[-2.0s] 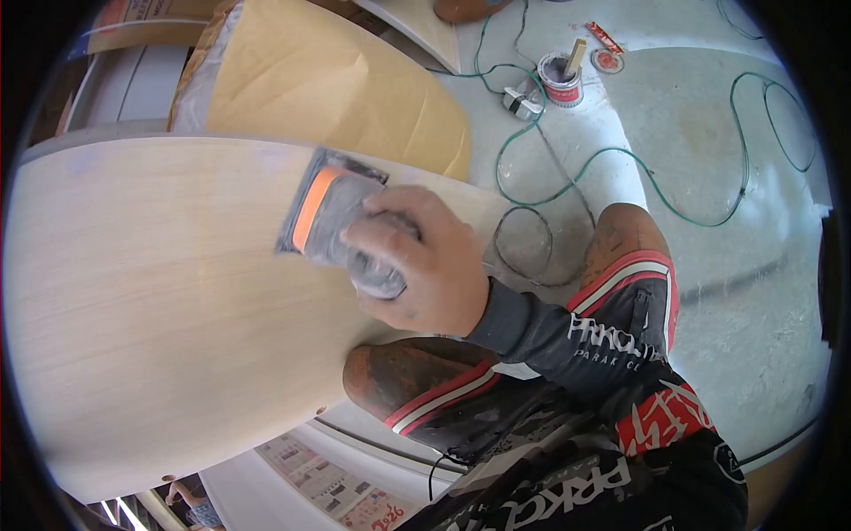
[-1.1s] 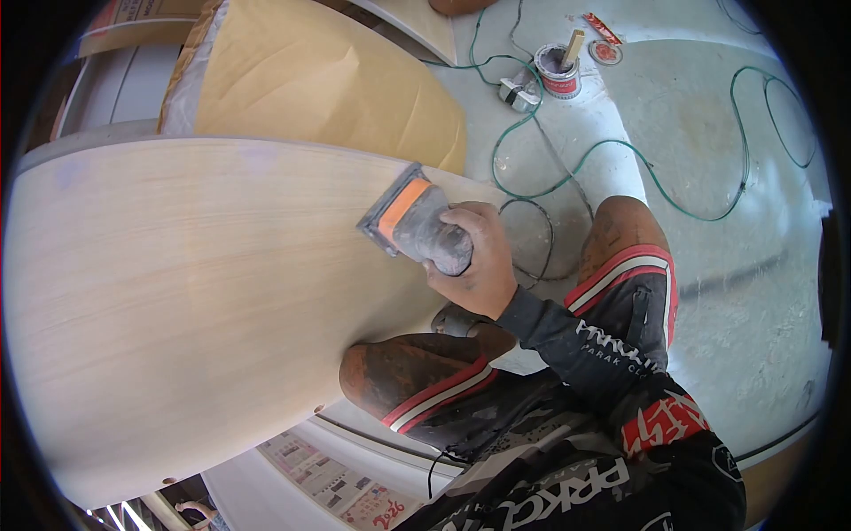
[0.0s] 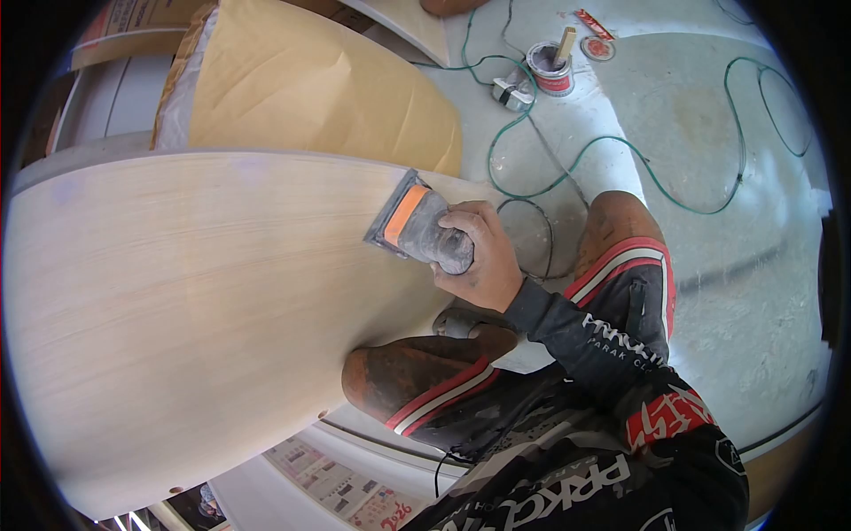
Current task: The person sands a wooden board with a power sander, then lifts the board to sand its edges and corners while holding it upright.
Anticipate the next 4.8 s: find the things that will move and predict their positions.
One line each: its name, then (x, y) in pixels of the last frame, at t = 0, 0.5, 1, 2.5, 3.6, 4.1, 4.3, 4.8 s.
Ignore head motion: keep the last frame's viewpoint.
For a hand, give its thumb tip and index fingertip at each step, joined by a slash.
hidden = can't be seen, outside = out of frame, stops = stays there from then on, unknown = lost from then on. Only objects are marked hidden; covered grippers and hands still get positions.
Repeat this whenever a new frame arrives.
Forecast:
gray and orange power sander: (420, 226) (418, 210) (403, 215) (407, 217) (432, 186) (400, 210) (355, 246) (430, 213)
right hand: (442, 266)/(444, 222) (442, 248)/(446, 203) (433, 257)/(430, 210) (430, 260)/(427, 214) (444, 198)/(477, 171) (410, 234)/(448, 186) (372, 297)/(380, 241) (438, 228)/(470, 199)

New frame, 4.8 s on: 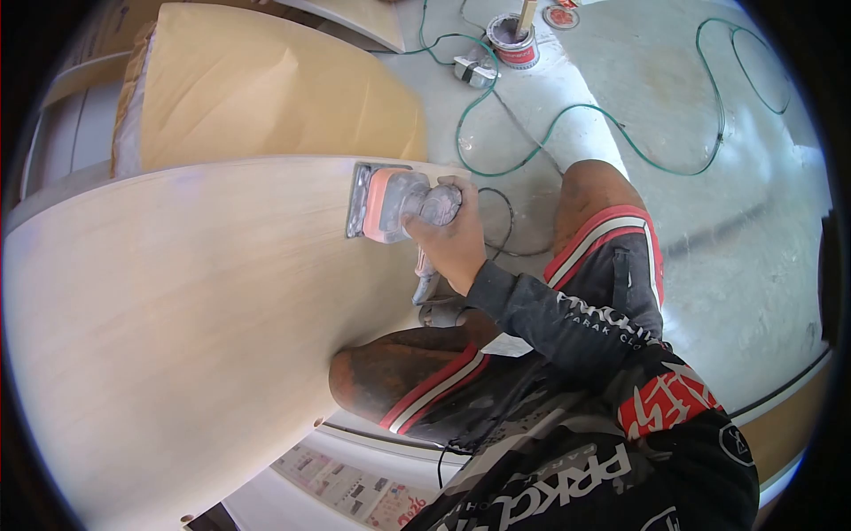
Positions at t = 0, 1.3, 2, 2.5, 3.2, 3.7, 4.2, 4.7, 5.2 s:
gray and orange power sander: (396, 204) (389, 190) (316, 193) (368, 193) (335, 183) (281, 186) hidden hidden hidden
large light wooden board: hidden (184, 330) (182, 331) (183, 328) (136, 327) (117, 304) hidden hidden hidden
right hand: (406, 220)/(437, 185) (399, 206)/(435, 167) (332, 225)/(359, 150) (377, 217)/(413, 162) (364, 205)/(392, 136) (310, 217)/(344, 131) unknown

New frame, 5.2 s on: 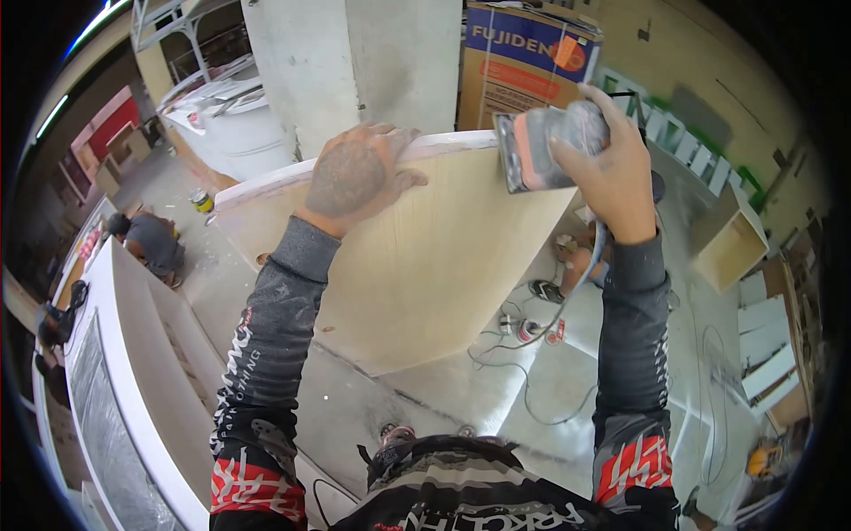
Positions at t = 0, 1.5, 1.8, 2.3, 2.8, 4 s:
gray and orange power sander: (545, 149) (411, 137) (349, 157) (258, 183) (254, 178) (229, 181)
large light wooden board: (406, 265) (329, 257) (316, 266) (308, 281) (312, 284) (305, 281)
left hand: (415, 175)/(408, 138) (292, 197)/(275, 168) (271, 210)/(271, 177) (291, 209)/(278, 188) (295, 206)/(279, 190) (297, 206)/(272, 176)
right hand: (560, 145)/(585, 91) (418, 125)/(435, 71) (349, 151)/(372, 85) (255, 172)/(266, 102) (244, 164)/(262, 102) (209, 162)/(236, 103)

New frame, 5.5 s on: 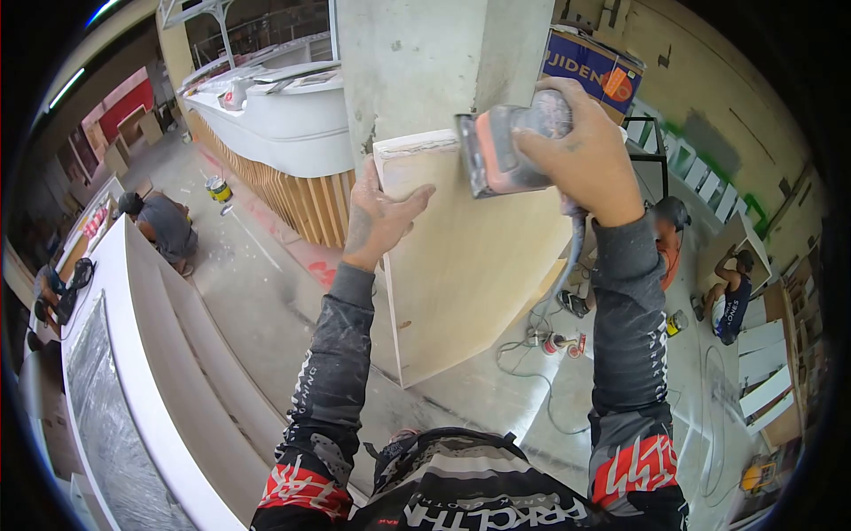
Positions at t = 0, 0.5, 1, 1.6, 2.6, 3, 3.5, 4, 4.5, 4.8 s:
gray and orange power sander: (509, 149) (569, 145) (467, 152) (427, 160) (464, 151) (560, 146) (525, 148) (432, 151) (575, 142) (600, 142)
large light wooden board: (465, 259) (478, 251) (462, 268) (455, 277) (461, 270) (472, 253) (474, 254) (467, 269) (483, 235) (485, 224)
left hand: (429, 188)/(404, 164) (428, 187)/(400, 158) (430, 188)/(402, 162) (410, 196)/(398, 160) (420, 196)/(398, 159) (427, 186)/(401, 159) (426, 186)/(397, 160) (405, 194)/(383, 155) (411, 182)/(380, 156) (402, 180)/(373, 159)
right hand: (523, 136)/(544, 88) (579, 128)/(595, 100) (484, 139)/(506, 86) (445, 145)/(471, 85) (479, 138)/(500, 84) (574, 132)/(591, 101) (540, 133)/(557, 93) (443, 148)/(472, 94) (589, 129)/(601, 98) (611, 133)/(619, 108)

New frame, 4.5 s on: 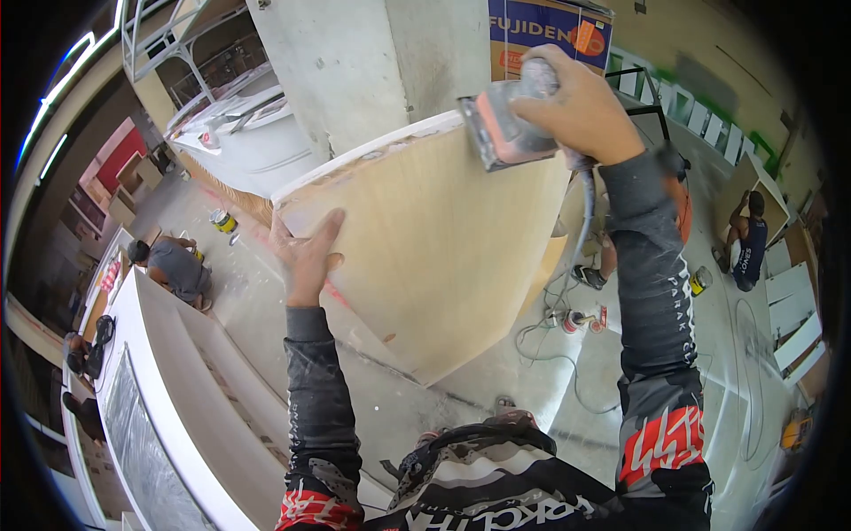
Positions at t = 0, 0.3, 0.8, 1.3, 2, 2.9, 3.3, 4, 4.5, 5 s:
gray and orange power sander: (511, 121) (549, 110) (466, 131) (470, 131) (437, 143) (360, 140) (508, 114) (489, 116) (477, 116) (410, 133)
large light wooden board: (428, 248) (431, 234) (423, 240) (416, 248) (410, 256) (427, 265) (429, 232) (421, 232) (417, 235) (419, 242)
left hand: (337, 213)/(306, 193) (330, 212)/(302, 196) (333, 214)/(304, 194) (338, 214)/(311, 193) (339, 211)/(311, 189) (328, 211)/(297, 190) (323, 212)/(298, 196) (319, 211)/(298, 197) (326, 206)/(302, 188) (331, 201)/(304, 182)
right hand: (521, 101)/(533, 58) (559, 97)/(567, 64) (476, 117)/(488, 64) (475, 115)/(489, 66) (445, 127)/(457, 74) (372, 153)/(386, 106) (516, 98)/(526, 52) (498, 98)/(502, 53) (480, 96)/(487, 54) (416, 109)/(434, 70)

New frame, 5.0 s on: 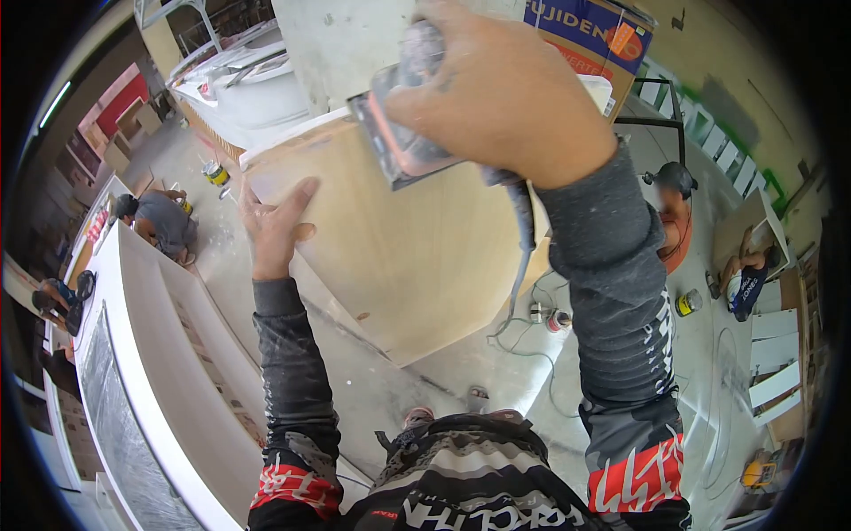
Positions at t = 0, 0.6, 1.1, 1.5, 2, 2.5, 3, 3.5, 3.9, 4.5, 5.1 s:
gray and orange power sander: (406, 122) (533, 97) (556, 93) (481, 99) (479, 98) (526, 94) (558, 93) (555, 97) (464, 106) (307, 123) (560, 97)
large light wooden board: (406, 239) (413, 220) (415, 213) (417, 217) (411, 220) (455, 204) (432, 210) (424, 215) (415, 231) (412, 253) (438, 212)
left hand: (310, 182)/(282, 157) (300, 186)/(274, 165) (289, 184)/(266, 165) (297, 178)/(275, 159) (299, 181)/(276, 161) (291, 180)/(264, 161) (286, 184)/(261, 167) (287, 186)/(264, 168) (298, 185)/(273, 164) (304, 182)/(279, 155) (274, 154)/(279, 140)
right hand: (417, 93)/(450, 44) (541, 76)/(556, 31) (564, 75)/(576, 38) (497, 68)/(515, 32) (487, 69)/(505, 27) (392, 80)/(403, 37) (574, 74)/(584, 42) (566, 78)/(575, 38) (470, 85)/(484, 27) (325, 133)/(343, 64) (569, 78)/(583, 42)

